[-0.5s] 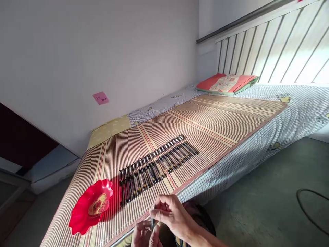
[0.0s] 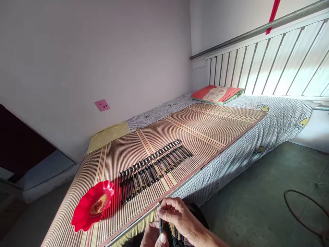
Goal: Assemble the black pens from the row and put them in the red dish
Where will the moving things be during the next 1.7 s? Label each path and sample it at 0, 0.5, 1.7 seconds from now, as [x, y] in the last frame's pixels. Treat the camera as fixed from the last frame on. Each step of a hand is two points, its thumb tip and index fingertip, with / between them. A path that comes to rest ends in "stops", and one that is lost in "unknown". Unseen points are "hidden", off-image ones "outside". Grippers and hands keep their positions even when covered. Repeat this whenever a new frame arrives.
clear and black pen barrel: [160, 224] [160, 231] [166, 245]
pen refill with black tip: hidden [160, 216] [172, 199]
right hand: [155, 212]/[160, 219] [154, 220]/[161, 225] [174, 183]/[174, 182]

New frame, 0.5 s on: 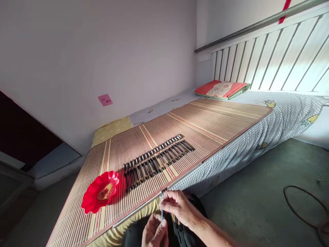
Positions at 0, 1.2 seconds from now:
clear and black pen barrel: [162, 215] [168, 226]
pen refill with black tip: [162, 202] [174, 187]
left hand: [166, 218]/[165, 226] [168, 218]/[174, 230]
right hand: [157, 204]/[163, 209] [176, 173]/[176, 173]

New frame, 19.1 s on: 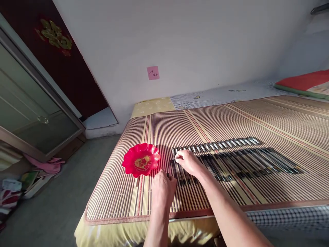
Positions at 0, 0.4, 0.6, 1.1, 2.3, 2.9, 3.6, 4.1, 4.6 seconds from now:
clear and black pen barrel: [171, 171] [159, 164] [159, 163] [161, 162] [170, 164] [172, 163] [175, 165] [176, 165] [176, 163]
pen refill with black tip: hidden hidden hidden hidden [186, 138] [182, 140] [175, 160] stops
clear and black pen cap: [157, 174] [154, 173] [154, 172] [155, 173] [160, 173] [162, 173] [163, 174] stops
left hand: [169, 177]/[168, 178] [159, 173]/[158, 178] [159, 172]/[157, 177] [161, 171]/[159, 174] [170, 172]/[169, 169] [170, 172]/[170, 170] [173, 174]/[172, 171] [175, 175]/[174, 172] [176, 175]/[174, 172]
right hand: [177, 159]/[176, 163] [176, 165]/[175, 170] [174, 163]/[173, 167] unknown

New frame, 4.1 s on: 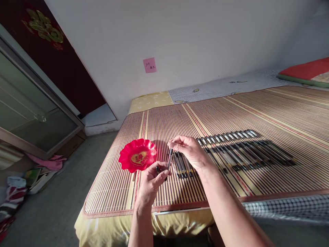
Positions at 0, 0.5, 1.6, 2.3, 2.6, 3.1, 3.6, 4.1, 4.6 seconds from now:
clear and black pen barrel: [169, 160] [170, 158] [169, 157] [157, 151] [162, 153] [167, 154] [166, 157] [132, 148] [135, 150]
pen refill with black tip: [170, 156] [170, 155] [170, 155] [157, 148] [162, 150] [168, 152] [167, 155] [132, 146] [135, 149]
clear and black pen cap: [158, 169] [159, 169] [161, 171] [152, 166] [177, 134] [173, 140] [169, 145] [130, 138] [135, 143]
left hand: [169, 170]/[168, 167] [169, 170]/[169, 167] [169, 166]/[169, 165] [159, 169]/[159, 166] [161, 163]/[160, 161] [164, 164]/[165, 162] [166, 166]/[165, 163] [135, 155]/[135, 156] [135, 156]/[134, 157]
right hand: [169, 143]/[169, 145] [171, 141]/[169, 145] [170, 141]/[173, 144] [150, 170]/[149, 173] [179, 133]/[175, 131] [174, 136]/[171, 134] [168, 141]/[168, 141] [175, 137]/[175, 136] [179, 135]/[178, 138]

